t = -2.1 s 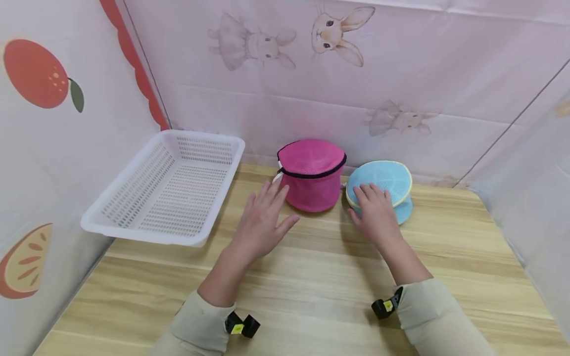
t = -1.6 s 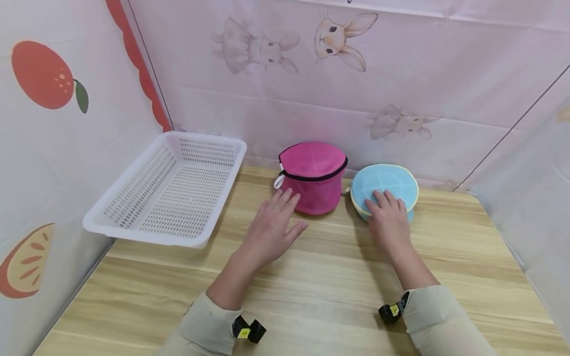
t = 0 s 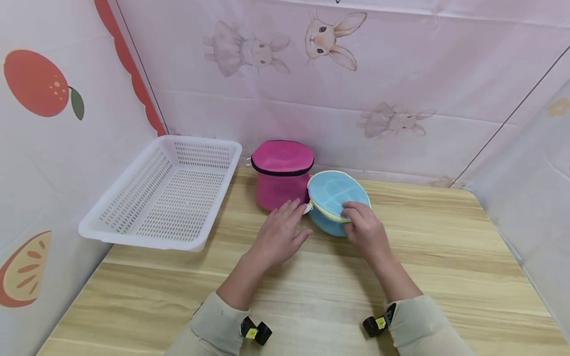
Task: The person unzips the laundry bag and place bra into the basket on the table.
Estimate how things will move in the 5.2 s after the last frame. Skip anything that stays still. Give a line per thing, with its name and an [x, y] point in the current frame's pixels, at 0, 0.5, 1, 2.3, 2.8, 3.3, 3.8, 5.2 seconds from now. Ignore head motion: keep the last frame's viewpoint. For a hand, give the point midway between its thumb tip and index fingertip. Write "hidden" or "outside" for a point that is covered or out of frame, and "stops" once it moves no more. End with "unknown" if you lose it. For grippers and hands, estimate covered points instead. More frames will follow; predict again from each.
blue mesh laundry bag with yellow zipper: [338, 202] [332, 207] [330, 210] stops
left hand: [304, 217] [307, 213] [308, 211] [313, 217] [314, 218] [317, 221] stops
right hand: [344, 217] [350, 222] [352, 224] [322, 222] [321, 223] [323, 222] [322, 224] [318, 225]

